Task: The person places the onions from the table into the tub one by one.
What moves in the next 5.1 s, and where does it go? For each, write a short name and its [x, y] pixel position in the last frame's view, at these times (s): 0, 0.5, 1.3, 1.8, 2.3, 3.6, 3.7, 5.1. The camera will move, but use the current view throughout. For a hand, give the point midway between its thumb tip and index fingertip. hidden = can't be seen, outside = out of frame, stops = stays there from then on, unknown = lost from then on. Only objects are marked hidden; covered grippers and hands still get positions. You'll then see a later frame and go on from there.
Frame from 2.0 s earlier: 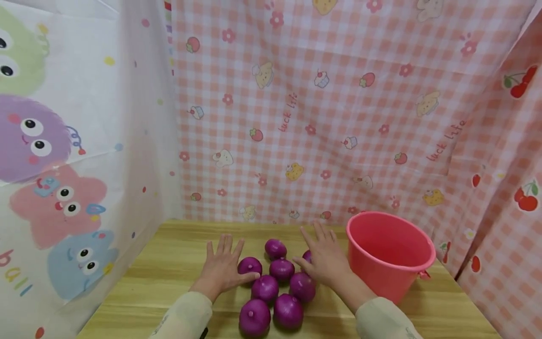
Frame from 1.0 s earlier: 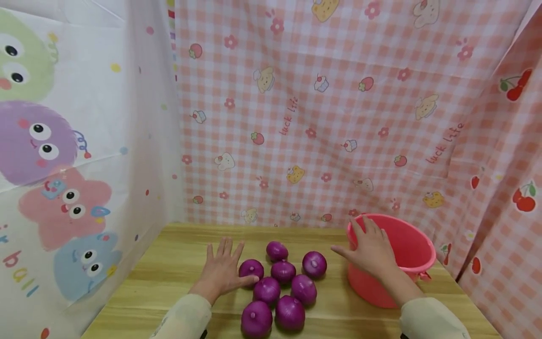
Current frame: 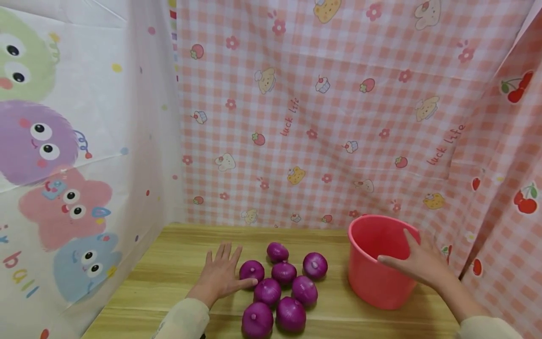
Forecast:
purple onion: [252, 272] [252, 272] [252, 272] [252, 272] [253, 273] [253, 250] [257, 248] [329, 222]
left hand: [249, 259] [250, 261] [251, 262] [252, 266] [252, 268] [255, 248] [260, 244] [328, 219]

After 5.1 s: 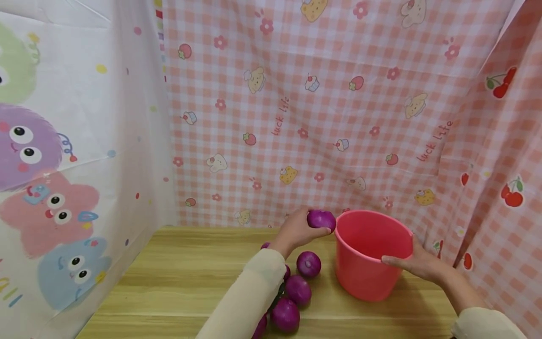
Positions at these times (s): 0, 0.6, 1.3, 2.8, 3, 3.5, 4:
purple onion: [321, 220] [356, 225] [366, 250] hidden hidden hidden hidden
left hand: [320, 217] [353, 222] [346, 221] [264, 267] [259, 271] [250, 280] [248, 291]

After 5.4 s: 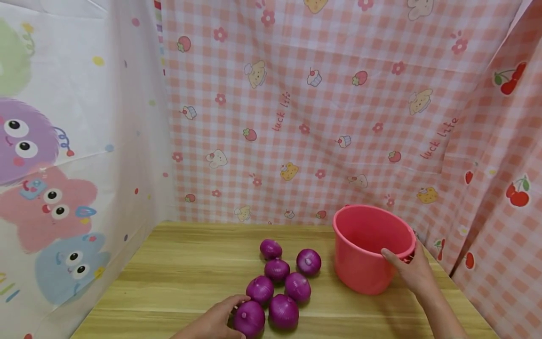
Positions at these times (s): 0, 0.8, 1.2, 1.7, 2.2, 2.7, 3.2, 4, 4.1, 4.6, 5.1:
purple onion: [249, 318] [251, 319] [250, 315] [251, 303] [259, 282] [278, 259] [302, 235] [358, 213] [362, 214] [373, 249] hidden
left hand: [249, 311] [253, 312] [251, 308] [253, 296] [261, 273] [279, 252] [302, 230] [356, 212] [358, 213] [353, 216] [332, 213]

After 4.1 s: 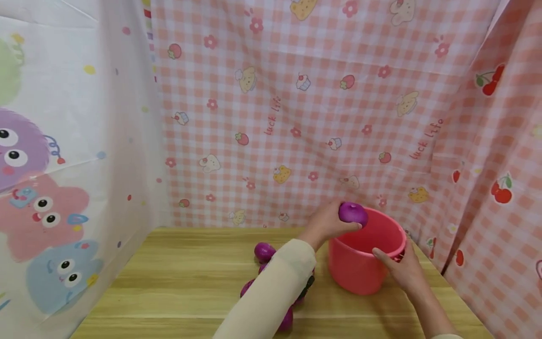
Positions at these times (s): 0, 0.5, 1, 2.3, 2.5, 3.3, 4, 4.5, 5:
purple onion: [353, 215] [365, 248] hidden hidden hidden hidden hidden hidden hidden
left hand: [349, 213] [344, 217] [323, 214] [255, 239] [247, 253] [246, 280] [251, 286] stops

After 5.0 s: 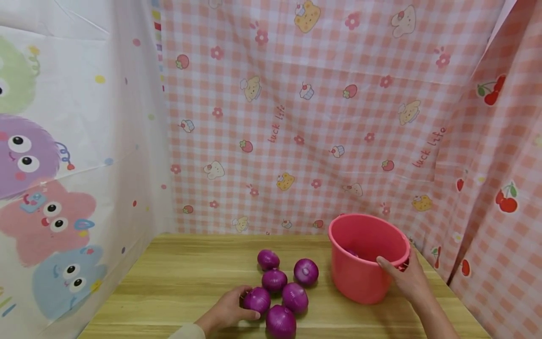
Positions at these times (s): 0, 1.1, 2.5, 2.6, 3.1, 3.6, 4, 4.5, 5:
purple onion: [257, 301] [250, 288] [271, 248] [274, 246] [293, 234] [317, 225] [341, 225] [355, 239] [370, 259]
left hand: [256, 295] [251, 283] [272, 242] [274, 240] [293, 230] [317, 223] [339, 224] [353, 228] [332, 221]

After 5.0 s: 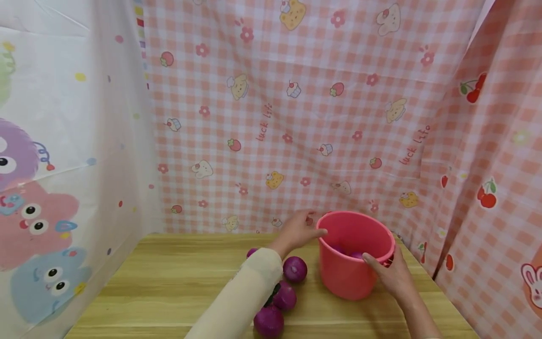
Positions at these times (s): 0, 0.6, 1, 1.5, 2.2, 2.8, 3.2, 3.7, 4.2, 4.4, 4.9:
left hand: [319, 219] [294, 216] [282, 220] [268, 227] [256, 241] [255, 248] [257, 250] [259, 254] [254, 249] [251, 248] [249, 242]

